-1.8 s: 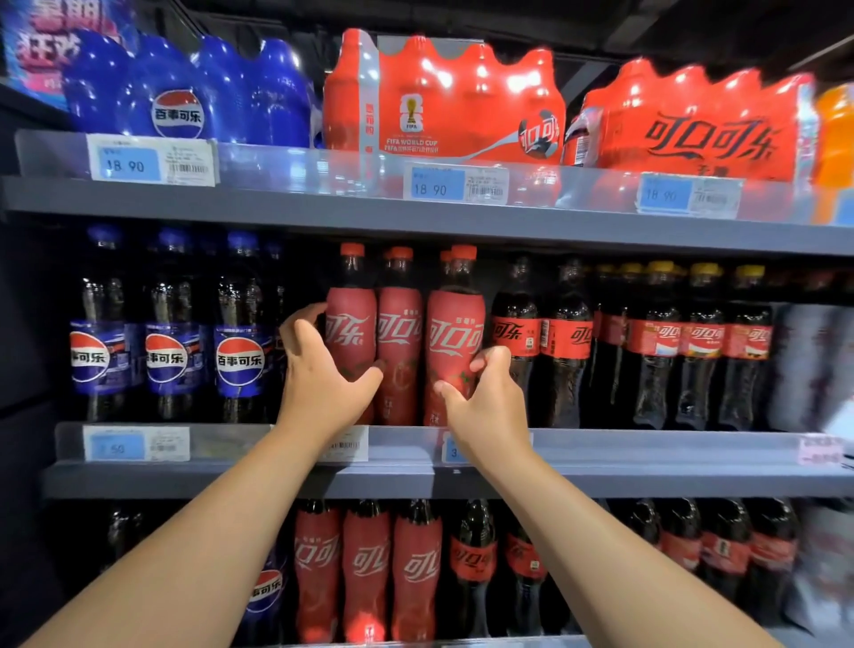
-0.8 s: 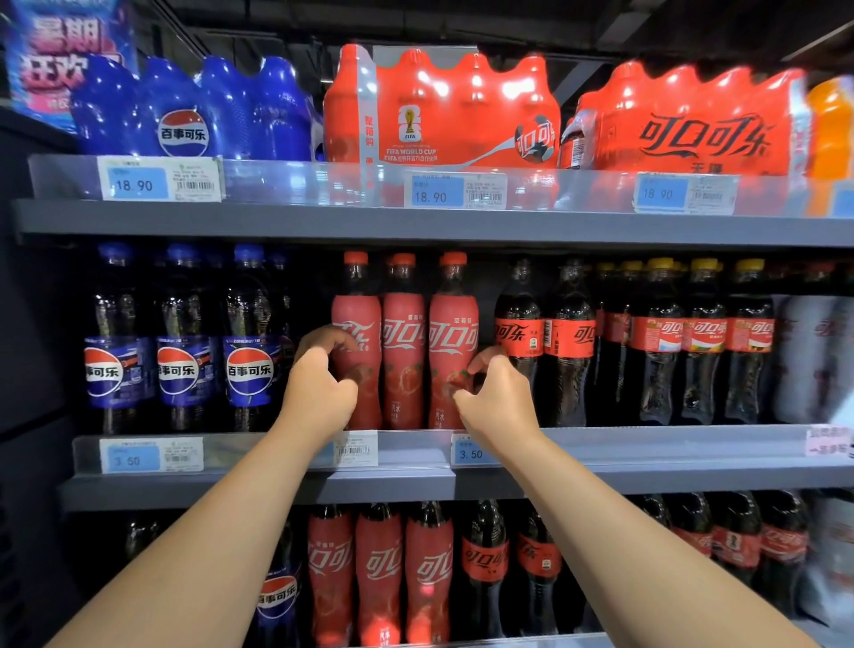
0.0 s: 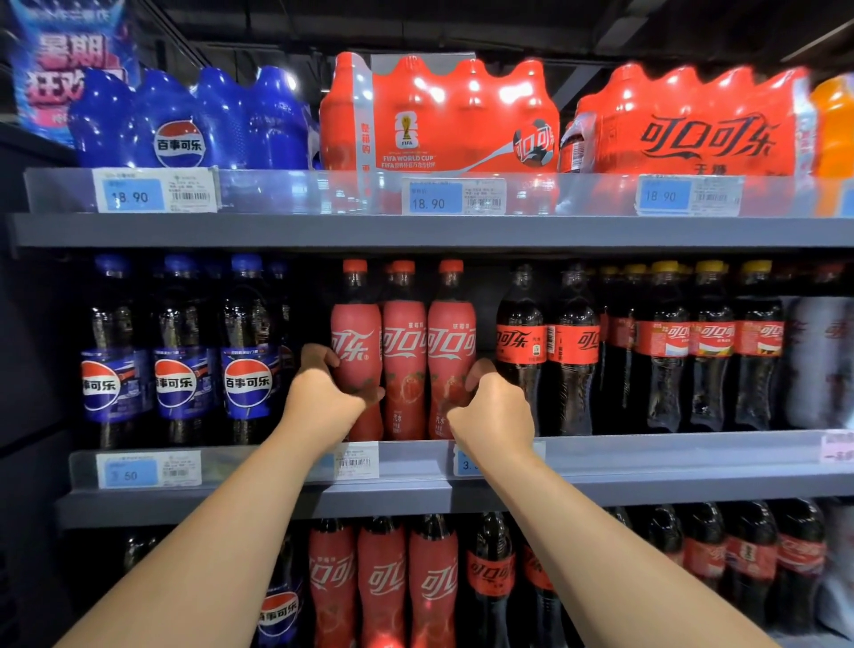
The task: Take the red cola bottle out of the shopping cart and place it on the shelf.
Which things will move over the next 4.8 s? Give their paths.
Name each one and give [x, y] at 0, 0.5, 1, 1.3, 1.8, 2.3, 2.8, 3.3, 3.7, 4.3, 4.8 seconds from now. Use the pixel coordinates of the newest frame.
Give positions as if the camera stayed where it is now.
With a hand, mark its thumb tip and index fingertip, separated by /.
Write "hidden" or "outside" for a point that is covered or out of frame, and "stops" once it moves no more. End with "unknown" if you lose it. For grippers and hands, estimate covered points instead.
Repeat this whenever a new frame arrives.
left hand: [377, 390]/[337, 362] [366, 390]/[332, 363] [366, 391]/[334, 357] [376, 384]/[337, 352] [371, 389]/[334, 349] [374, 387]/[334, 346] [373, 391]/[331, 331] [375, 396]/[332, 337] [373, 399]/[322, 341] [376, 402]/[327, 347] [375, 401]/[326, 348]
right hand: [466, 410]/[469, 390] [462, 407]/[464, 398] [455, 400]/[470, 412] [448, 402]/[467, 391] [406, 307]/[423, 278] [395, 283]/[413, 287] [392, 282]/[397, 291] [404, 277]/[410, 298] [399, 281]/[403, 305] [451, 391]/[488, 369] [453, 394]/[479, 376]

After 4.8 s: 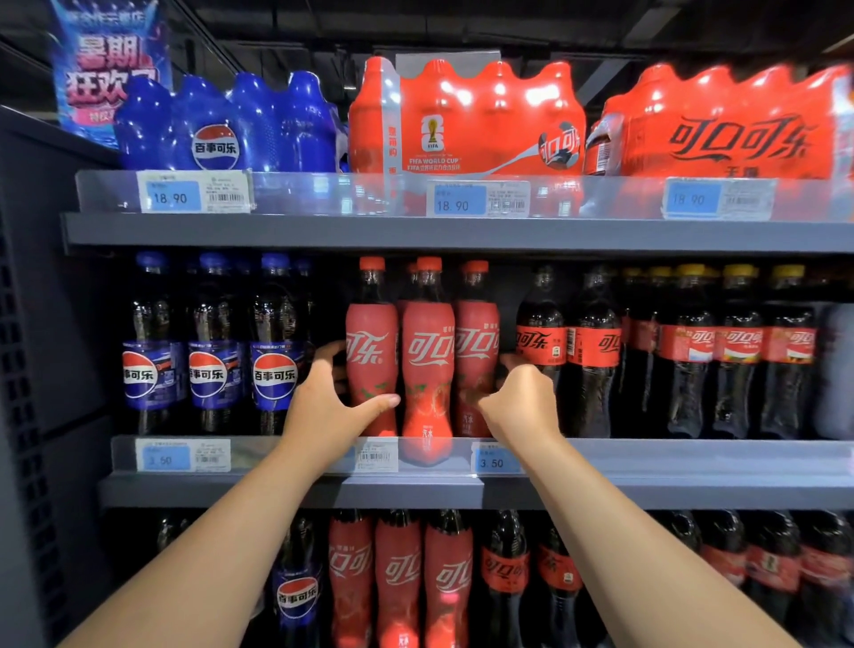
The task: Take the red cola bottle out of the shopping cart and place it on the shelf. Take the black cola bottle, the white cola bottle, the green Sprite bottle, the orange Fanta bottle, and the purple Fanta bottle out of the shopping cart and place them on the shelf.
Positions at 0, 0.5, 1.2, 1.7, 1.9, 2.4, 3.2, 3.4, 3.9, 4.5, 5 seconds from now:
black-capped cola bottle: [594, 350] [594, 350] [594, 350] [594, 350] [594, 350] [589, 352] [607, 353] [617, 355] [607, 356] stops
left hand: [395, 397]/[349, 344] [396, 397]/[349, 343] [389, 406]/[352, 351] [473, 423]/[435, 383] [579, 417]/[557, 381] [575, 396]/[521, 365] [567, 399]/[528, 374] [572, 402]/[523, 369] [579, 406]/[534, 362] [609, 407]/[574, 382] [733, 385]/[681, 336]
right hand: [471, 393]/[497, 375] [468, 395]/[505, 366] [474, 408]/[509, 376] [620, 400]/[644, 367] [613, 397]/[640, 355] [594, 397]/[601, 356] [611, 398]/[614, 368] [614, 404]/[625, 372] [610, 402]/[604, 374] [675, 396]/[683, 367] [802, 400]/[836, 386]

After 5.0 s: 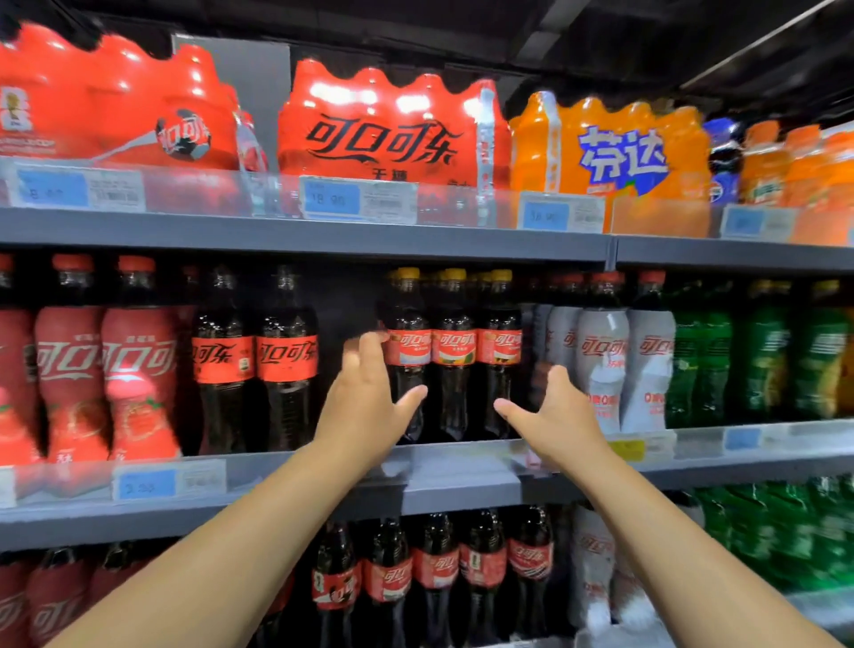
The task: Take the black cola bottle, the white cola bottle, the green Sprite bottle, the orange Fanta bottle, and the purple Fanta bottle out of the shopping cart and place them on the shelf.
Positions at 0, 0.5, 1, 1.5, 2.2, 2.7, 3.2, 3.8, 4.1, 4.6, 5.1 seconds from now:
yellow-capped cola bottle: [407, 351] [406, 352] [406, 354] [394, 357] [395, 359] [393, 357] [390, 358] stops
yellow-capped cola bottle: [454, 351] [454, 351] [454, 351] [454, 351] [454, 351] [454, 351] [454, 351] [445, 354] [443, 355] [435, 357] [438, 359]
yellow-capped cola bottle: [500, 351] [499, 351] [497, 354] [498, 356] [495, 359] [517, 359] stops
left hand: [423, 388]/[382, 340] [412, 396]/[374, 357] [412, 398]/[380, 366] [399, 404]/[364, 366] [401, 407]/[366, 366] [397, 403]/[363, 364] [391, 402]/[357, 372] [383, 400]/[349, 379] [385, 398]/[349, 365] stops
right hand: [497, 400]/[536, 385] [487, 393]/[517, 370] [488, 396]/[515, 369] [486, 405]/[516, 381] [484, 413]/[514, 389] [505, 412]/[532, 391] [442, 329]/[470, 297] [426, 302]/[441, 293] [431, 305]/[434, 289] [424, 303]/[427, 284] [425, 318]/[426, 298]

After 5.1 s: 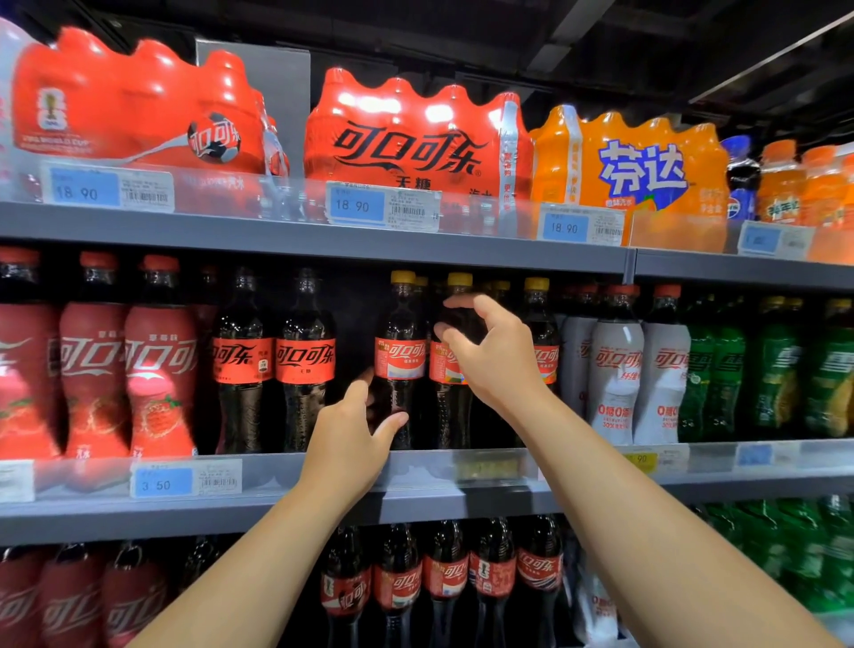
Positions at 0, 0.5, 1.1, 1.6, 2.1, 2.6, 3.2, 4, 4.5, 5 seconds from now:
yellow-capped cola bottle: [539, 365] [539, 365] [521, 366] stops
white cola bottle: [617, 373] [617, 373] [617, 373] [617, 373] [617, 373] [617, 373] [609, 370] stops
white cola bottle: [663, 371] [663, 371] [663, 371] [663, 371] [663, 371] [663, 371] [655, 371] [649, 370] stops
left hand: [404, 409]/[366, 375] [404, 410]/[369, 371] [408, 416]/[381, 373] [413, 420]/[386, 376] [415, 411]/[387, 378] [575, 434]/[552, 406] [656, 424]/[576, 391] [635, 427]/[593, 406] stops
right hand: [443, 325]/[444, 305] [546, 414]/[562, 379] [505, 414]/[532, 398] [502, 417]/[536, 399] [594, 420]/[621, 396] [667, 407]/[706, 384] [654, 418]/[658, 394] [655, 422]/[644, 404] stops

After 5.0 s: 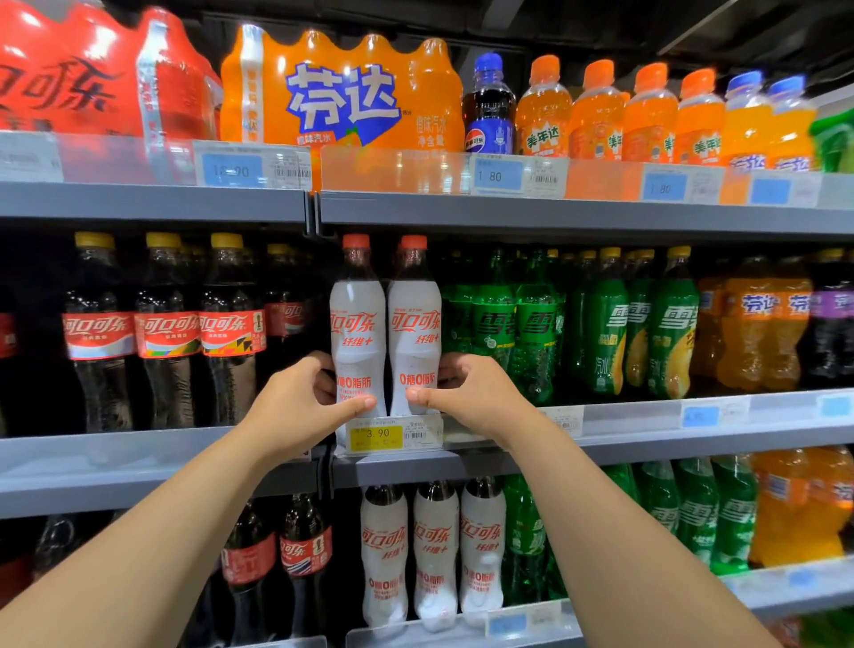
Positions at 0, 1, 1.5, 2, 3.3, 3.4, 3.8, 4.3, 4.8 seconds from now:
green Sprite bottle: [494, 326] [495, 325] [477, 330] [475, 331] [474, 332] [476, 332] [479, 333] [479, 333] [456, 336]
green Sprite bottle: [538, 326] [533, 326] [523, 328] [525, 329] [523, 331] [525, 331] [524, 333] [526, 332] [499, 334]
left hand: [373, 399]/[348, 375] [530, 346]/[497, 331] [519, 363]/[463, 325] [506, 362]/[462, 330] [510, 370]/[464, 348] [514, 372]/[466, 342] [518, 377]/[476, 352] [523, 383]/[479, 358] [710, 362]/[687, 332]
right hand: [405, 393]/[415, 373] [534, 353]/[553, 312] [526, 359]/[539, 322] [536, 367]/[541, 325] [551, 381]/[548, 348] [555, 382]/[550, 350] [555, 383]/[553, 350] [563, 380]/[560, 345] [691, 345]/[717, 316]

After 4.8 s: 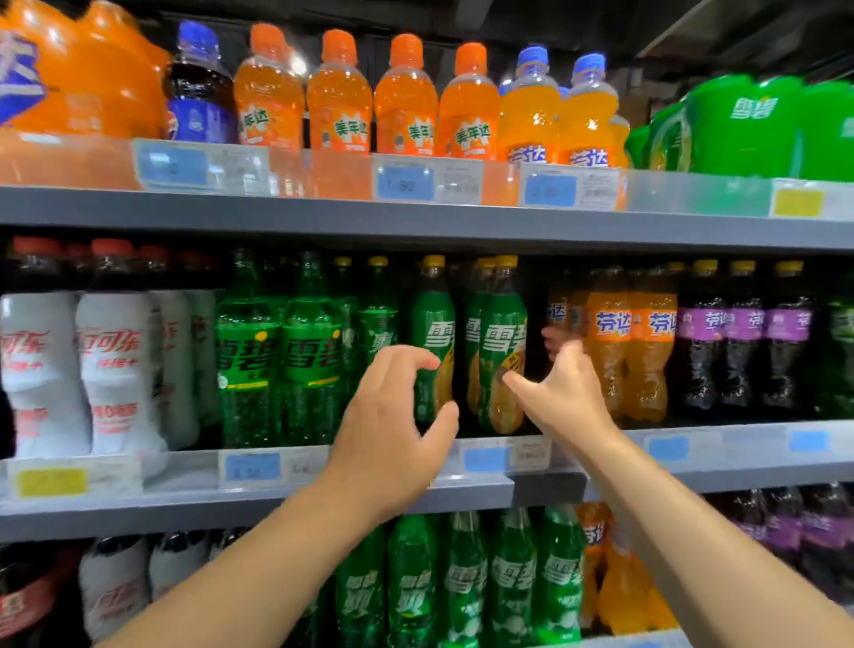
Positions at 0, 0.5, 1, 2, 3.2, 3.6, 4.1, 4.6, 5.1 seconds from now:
green and yellow Sprite tea bottle: [432, 339] [435, 341] [434, 345] [445, 353] stops
left hand: [452, 399]/[438, 361] [454, 354]/[405, 321] [446, 359]/[410, 336] [464, 405]/[422, 339] [459, 377]/[416, 351] [548, 383]/[531, 356] [633, 361]/[573, 320] [622, 372]/[594, 332] [628, 374]/[589, 333]
right hand: [502, 372]/[544, 337] [487, 372]/[510, 346] [487, 370]/[509, 345] [485, 388]/[494, 351] [541, 347]/[537, 342] [683, 356]/[699, 350] [642, 367]/[649, 356] [641, 375]/[636, 351] [647, 384]/[644, 353]

